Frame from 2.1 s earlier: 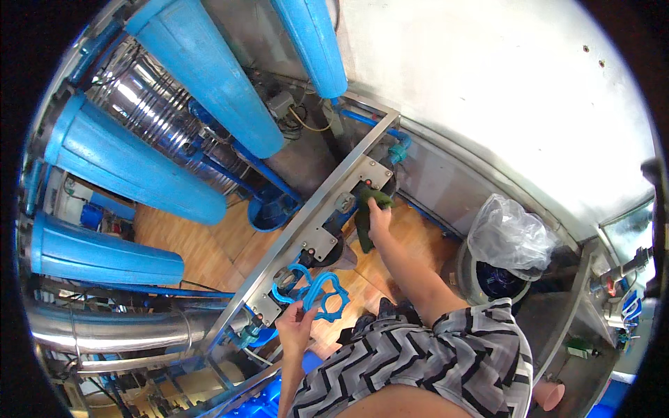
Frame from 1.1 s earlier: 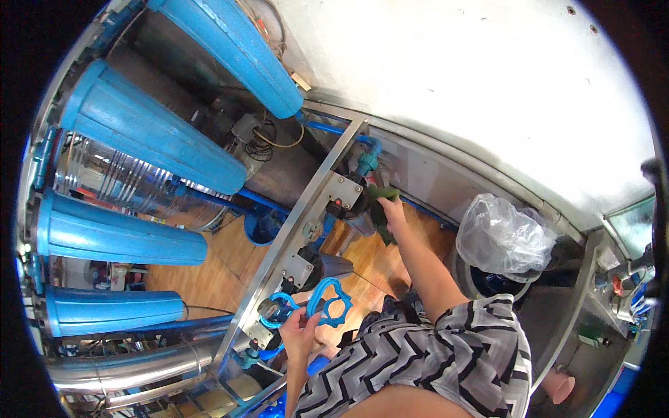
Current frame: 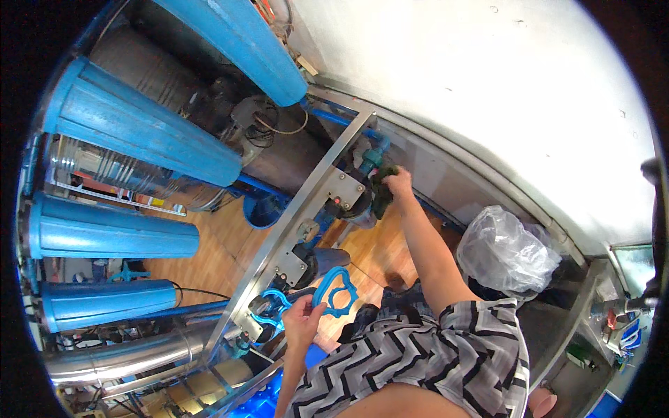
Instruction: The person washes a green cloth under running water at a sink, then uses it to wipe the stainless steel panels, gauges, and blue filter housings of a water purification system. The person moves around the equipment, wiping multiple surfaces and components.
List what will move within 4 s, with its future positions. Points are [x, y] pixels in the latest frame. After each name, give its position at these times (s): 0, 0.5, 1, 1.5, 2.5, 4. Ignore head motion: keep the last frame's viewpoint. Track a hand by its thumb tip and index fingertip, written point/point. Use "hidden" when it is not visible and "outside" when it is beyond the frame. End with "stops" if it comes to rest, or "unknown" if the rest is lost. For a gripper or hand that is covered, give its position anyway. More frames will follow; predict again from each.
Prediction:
green cloth: [380, 186] [373, 131] [389, 149] [348, 108] [363, 146] [298, 249]
blue plastic filter wrench: [336, 292] [324, 299] [324, 295] [322, 300] [313, 332] [310, 352]
left hand: [323, 305]/[316, 299] [315, 314]/[308, 310] [316, 309]/[309, 304] [317, 314]/[309, 311] [310, 342]/[302, 338] [304, 360]/[298, 357]
right hand: [384, 173]/[388, 164] [371, 139]/[382, 126] [384, 143]/[395, 146] [344, 128]/[354, 114] [356, 134]/[356, 131] [307, 269]/[293, 265]

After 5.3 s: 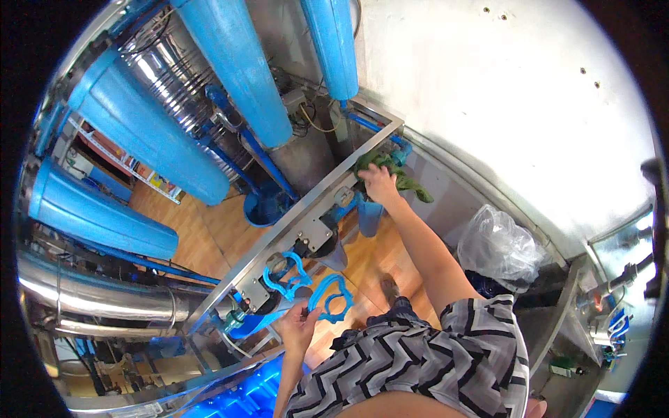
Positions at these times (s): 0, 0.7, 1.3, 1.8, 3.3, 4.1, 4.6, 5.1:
green cloth: [385, 165] [388, 136] [360, 104] [405, 135] [372, 130] [377, 144] [400, 145] [402, 143]
blue plastic filter wrench: [331, 298] [346, 211] [351, 211] stops
left hand: [318, 310]/[312, 304] [329, 220]/[324, 219] [319, 233]/[310, 227] [316, 233]/[311, 228] [308, 250]/[305, 247] [308, 255]/[305, 252] [306, 273]/[301, 270] [294, 286]/[290, 282]
right hand: [372, 180]/[364, 170] [371, 157]/[360, 151] [366, 114]/[354, 105] [397, 128]/[395, 122] [368, 147]/[368, 148] [371, 164]/[370, 148] [412, 130]/[415, 135] [387, 149]/[403, 138]

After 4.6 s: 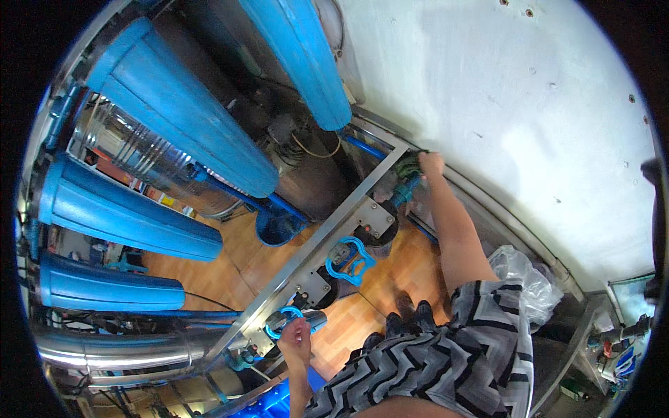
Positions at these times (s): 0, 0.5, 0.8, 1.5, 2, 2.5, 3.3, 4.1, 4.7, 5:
green cloth: [409, 165] [410, 165] [419, 180] [396, 199] [410, 146] [399, 139] hidden [387, 223] [414, 201] [432, 186]
left hand: [306, 325]/[302, 321] [296, 336]/[293, 332] [296, 345]/[292, 342] [313, 319]/[309, 313] [308, 312]/[304, 306] [310, 304]/[307, 299] [303, 244]/[300, 240] [304, 246]/[303, 246] [307, 248]/[304, 242] [310, 242]/[303, 233]
right hand: [421, 148]/[425, 152] [393, 173]/[411, 159] [423, 174]/[423, 183] [393, 203]/[405, 211] [412, 144]/[413, 143] [401, 137]/[401, 140] [395, 194]/[406, 187] [403, 217]/[405, 215] [409, 196]/[403, 195] [440, 176]/[432, 172]

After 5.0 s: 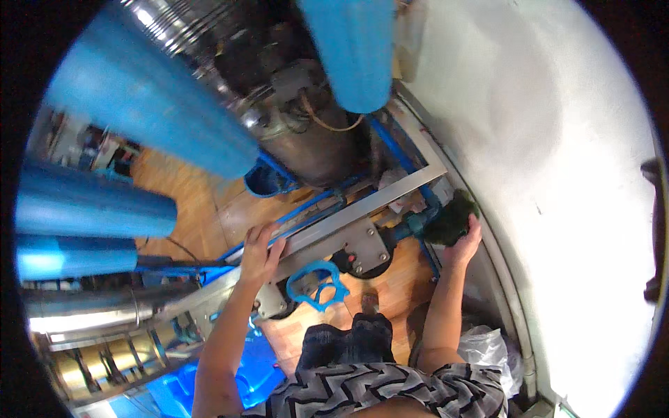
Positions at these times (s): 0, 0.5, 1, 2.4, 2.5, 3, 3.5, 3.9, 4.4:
green cloth: [452, 219] [341, 215] [218, 282] [274, 385] [276, 383] [335, 346] [358, 385] [316, 357] [258, 307]
left hand: [280, 241]/[276, 226] [224, 347]/[216, 341] [231, 410]/[224, 407] [257, 386]/[259, 374] [258, 384]/[259, 371] [287, 392]/[281, 391] [272, 393]/[268, 387] [191, 337]/[190, 334] [186, 279]/[188, 265]
right hand: [467, 213]/[459, 202] [317, 219]/[329, 197] [193, 288]/[200, 270] [262, 371]/[264, 375] [265, 372]/[267, 372] [346, 338]/[337, 340] [366, 384]/[355, 376] [319, 356]/[319, 349] [260, 308]/[260, 299]

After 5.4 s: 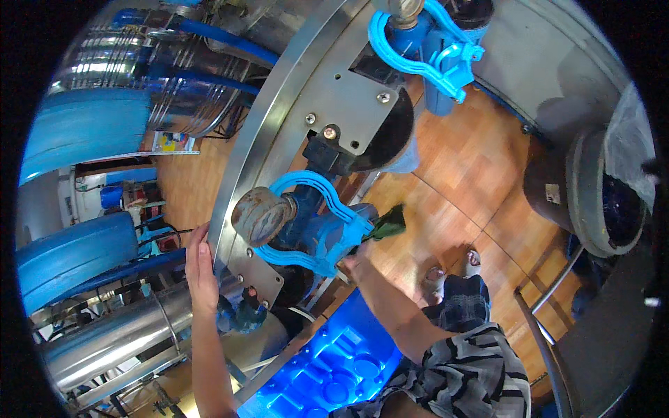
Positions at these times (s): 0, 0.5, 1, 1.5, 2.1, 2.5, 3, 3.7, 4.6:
green cloth: [385, 224] [351, 235] [410, 157] [398, 126] [407, 172] [358, 187] [407, 124] hidden [383, 195]
left hand: [202, 245]/[206, 229] [207, 236]/[210, 222] [204, 238]/[207, 225] [200, 242]/[206, 229] [192, 252]/[195, 233] [205, 235]/[208, 223] [203, 189]/[189, 170] [289, 91]/[268, 67] [282, 92]/[258, 68]
right hand: [370, 226]/[348, 221] [348, 224]/[332, 222] [407, 160]/[414, 138] [410, 113]/[398, 120] [419, 166]/[405, 156] [373, 165]/[352, 152] [416, 130]/[410, 122] [377, 124]/[374, 126] [402, 172]/[385, 173]

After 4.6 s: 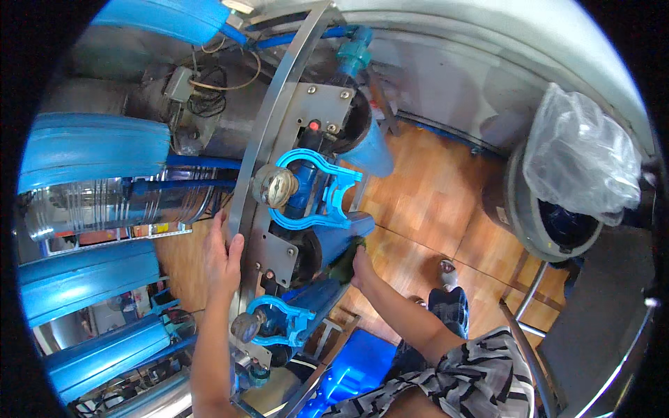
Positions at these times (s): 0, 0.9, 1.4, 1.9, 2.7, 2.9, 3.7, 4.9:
green cloth: [346, 262] [385, 108] [387, 134] [382, 181] [371, 108] [381, 108] [388, 118] [440, 118]
left hand: [238, 236]/[218, 213] [241, 239]/[228, 217] [238, 248]/[225, 226] [238, 250]/[226, 228] [248, 233]/[235, 215] [248, 234]/[236, 215] [250, 241]/[237, 221] [249, 237]/[235, 215]
right hand: [357, 240]/[345, 242] [386, 120]/[377, 110] [374, 118]/[366, 124] [385, 165]/[373, 159] [376, 105]/[371, 107] [373, 93]/[365, 100] [384, 107]/[380, 108] [453, 108]/[443, 98]

